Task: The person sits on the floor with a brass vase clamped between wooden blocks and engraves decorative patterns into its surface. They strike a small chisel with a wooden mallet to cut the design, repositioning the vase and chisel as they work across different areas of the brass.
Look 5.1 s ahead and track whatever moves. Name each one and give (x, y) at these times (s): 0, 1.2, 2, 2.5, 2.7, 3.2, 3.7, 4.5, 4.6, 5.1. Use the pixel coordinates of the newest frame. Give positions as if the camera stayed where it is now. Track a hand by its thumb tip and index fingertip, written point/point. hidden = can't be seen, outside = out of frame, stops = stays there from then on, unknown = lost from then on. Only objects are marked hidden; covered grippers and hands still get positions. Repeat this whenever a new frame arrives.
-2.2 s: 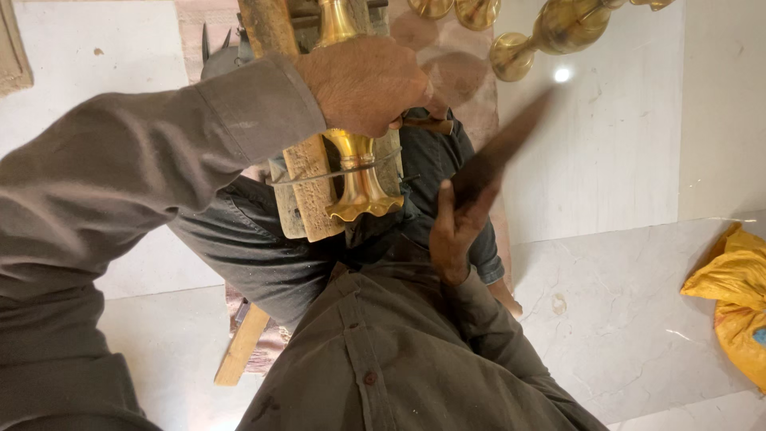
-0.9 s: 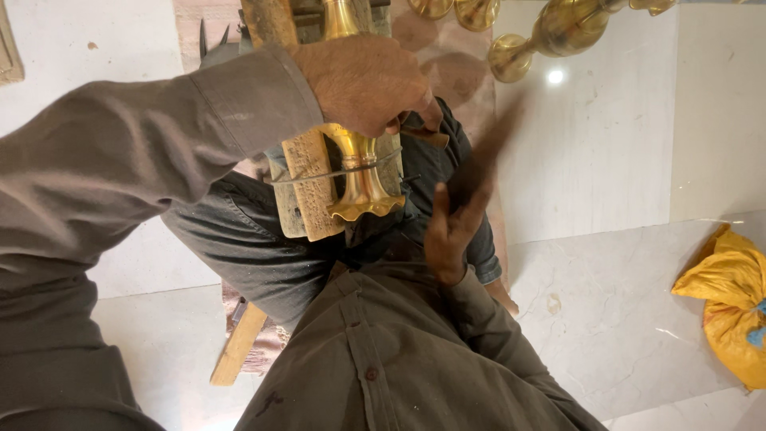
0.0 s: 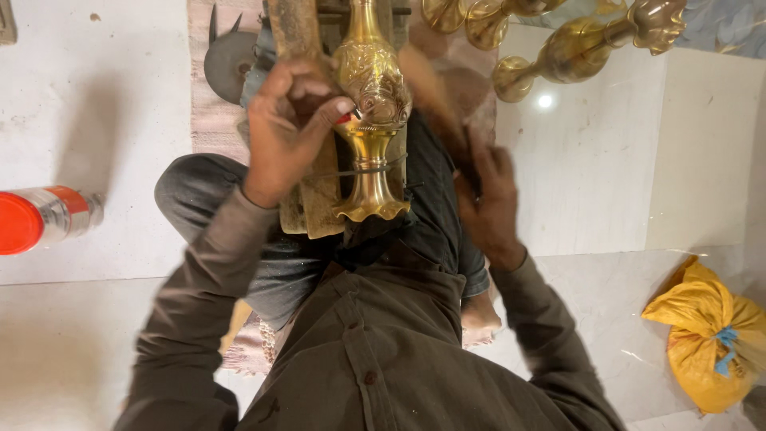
flat wooden mallet: (440, 114) (343, 71) (383, 77) (343, 106) (352, 99) (338, 106) (399, 94) (408, 114) (401, 114) (463, 102)
small metal chisel: (335, 109) hidden hidden hidden hidden (334, 147) (336, 144) (341, 144) stops
left hand: (347, 98)/(332, 74) (354, 115)/(330, 97) (356, 118)/(334, 95) (361, 126)/(348, 112) (357, 123)/(345, 110) (359, 123)/(348, 114) (360, 127)/(347, 117) (364, 138)/(356, 125) (363, 139)/(355, 127) (370, 136)/(357, 118)
right hand: (458, 174)/(473, 123) (440, 62)/(359, 43) (420, 84)/(362, 56) (396, 115)/(341, 88) (413, 105)/(359, 83) (420, 100)/(361, 86) (433, 106)/(376, 75) (444, 119)/(395, 97) (448, 122)/(394, 94) (483, 113)/(434, 85)

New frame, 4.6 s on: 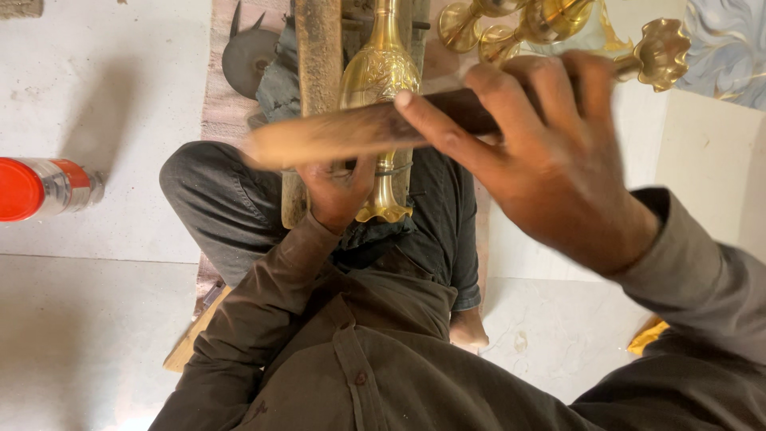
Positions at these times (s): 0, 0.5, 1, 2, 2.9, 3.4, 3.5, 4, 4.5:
flat wooden mallet: (413, 121) (473, 117) (456, 142) (497, 212) (501, 185) (487, 176) (528, 185) (492, 181) (492, 173)
small metal chisel: (349, 148) (352, 148) (390, 79) (439, 147) (444, 125) (440, 125) stops
left hand: (371, 145)/(364, 133) (377, 142)/(367, 124) (407, 94)/(415, 45) (418, 144)/(456, 139) (418, 126)/(428, 105) (412, 129)/(415, 106) (419, 129)/(416, 107) (418, 127)/(408, 105) (419, 131)/(413, 109)
right hand: (458, 134)/(408, 100) (491, 129)/(447, 97) (442, 199)/(464, 158) (444, 221)/(483, 204) (469, 217)/(512, 185) (471, 221)/(502, 189) (475, 220)/(504, 194) (477, 219)/(519, 186) (473, 220)/(511, 185)

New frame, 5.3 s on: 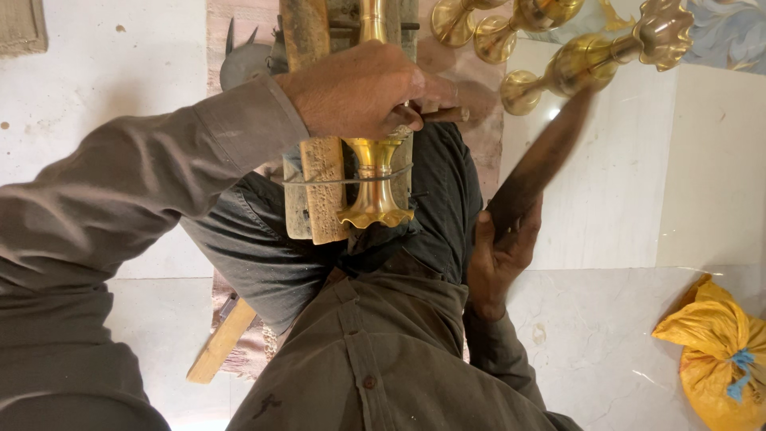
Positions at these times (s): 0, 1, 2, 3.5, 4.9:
flat wooden mallet: (536, 168) (520, 191) (515, 178) (494, 169) (466, 109)
small metal chisel: (437, 116) (440, 117) (434, 121) (426, 133) (363, 115)
left hand: (414, 129)/(463, 96) (419, 128)/(418, 111) (410, 131)/(407, 107) (404, 136)/(429, 119) (389, 110)/(375, 73)
right hand: (486, 215)/(535, 187) (487, 217)/(535, 186) (483, 218)/(525, 187) (480, 220)/(512, 195) (510, 161)/(502, 114)

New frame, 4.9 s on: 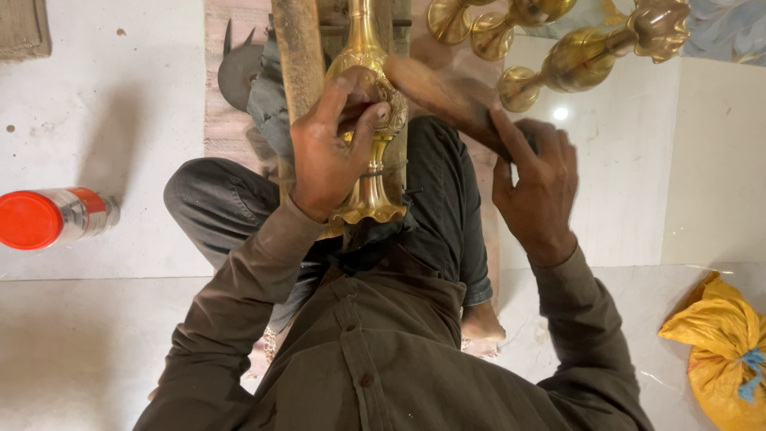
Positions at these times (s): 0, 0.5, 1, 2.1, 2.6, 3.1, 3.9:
flat wooden mallet: (461, 105) (455, 79) (491, 74) (480, 91) (466, 83) (518, 75) (460, 161)
small metal chisel: (357, 113) (356, 112) (395, 83) (415, 92) (404, 93) (333, 112) (424, 125)
left hand: (383, 108)/(368, 70) (382, 108)/(374, 96) (390, 100)/(400, 56) (400, 103)/(423, 65) (401, 110)/(409, 72) (370, 100)/(363, 85) (409, 131)/(440, 113)
right hand: (506, 158)/(496, 110) (543, 107)/(514, 67) (552, 126)/(544, 70) (512, 149)/(530, 112) (515, 136)/(516, 88) (518, 134)/(556, 101) (445, 203)/(474, 164)

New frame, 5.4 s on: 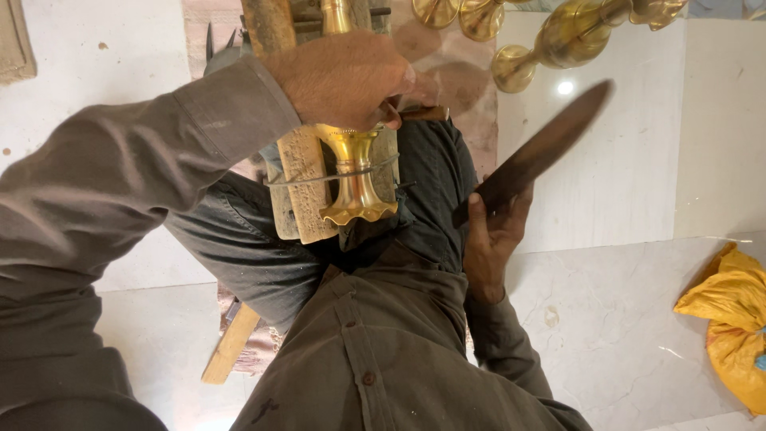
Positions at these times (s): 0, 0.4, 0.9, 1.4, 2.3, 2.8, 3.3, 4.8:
flat wooden mallet: (536, 153) (485, 157) (517, 163) (537, 148) (541, 140) (481, 147) (510, 142) (512, 104)
small metal chisel: (416, 114) (418, 112) (420, 108) (420, 106) (422, 103) (420, 101) (423, 97) (418, 80)
left hand: (393, 125)/(381, 103) (385, 117)/(377, 102) (398, 119)/(400, 98) (396, 120)/(409, 89) (397, 112)/(403, 88) (398, 112)/(416, 84) (400, 113)/(389, 96) (399, 97)/(403, 65)
right hand: (480, 197)/(529, 165) (472, 199)/(504, 165) (484, 194)/(522, 158) (483, 191)/(529, 156) (479, 185)/(524, 153) (474, 191)/(493, 149) (477, 180)/(510, 140) (489, 146)/(510, 107)

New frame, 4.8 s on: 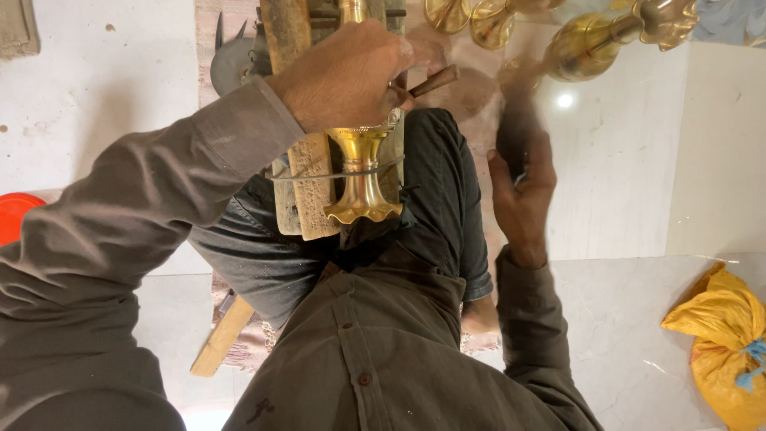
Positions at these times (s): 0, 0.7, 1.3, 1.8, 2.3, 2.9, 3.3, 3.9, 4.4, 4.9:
flat wooden mallet: (518, 114) (549, 67) (486, 66) (518, 64) (529, 54) (473, 49) (470, 45) (530, 53) (452, 44) (470, 37)
small metal chisel: (427, 84) (419, 77) (415, 72) (411, 74) (409, 72) (406, 70) (404, 67) (400, 69) (395, 71) (393, 67)
left hand: (407, 99)/(414, 67) (402, 91)/(426, 52) (400, 86)/(424, 45) (391, 89)/(423, 44) (390, 87)/(422, 38) (395, 87)/(411, 40) (389, 86)/(412, 32) (389, 90)/(403, 39) (383, 90)/(398, 35) (381, 91)/(395, 44)
right hand: (493, 154)/(516, 116) (510, 127)/(551, 76) (516, 123)/(526, 74) (510, 119)/(545, 63) (513, 107)/(553, 51) (518, 103)/(526, 54) (517, 104)/(519, 47) (517, 105)/(545, 54) (518, 102)/(510, 43) (512, 99)/(519, 41)

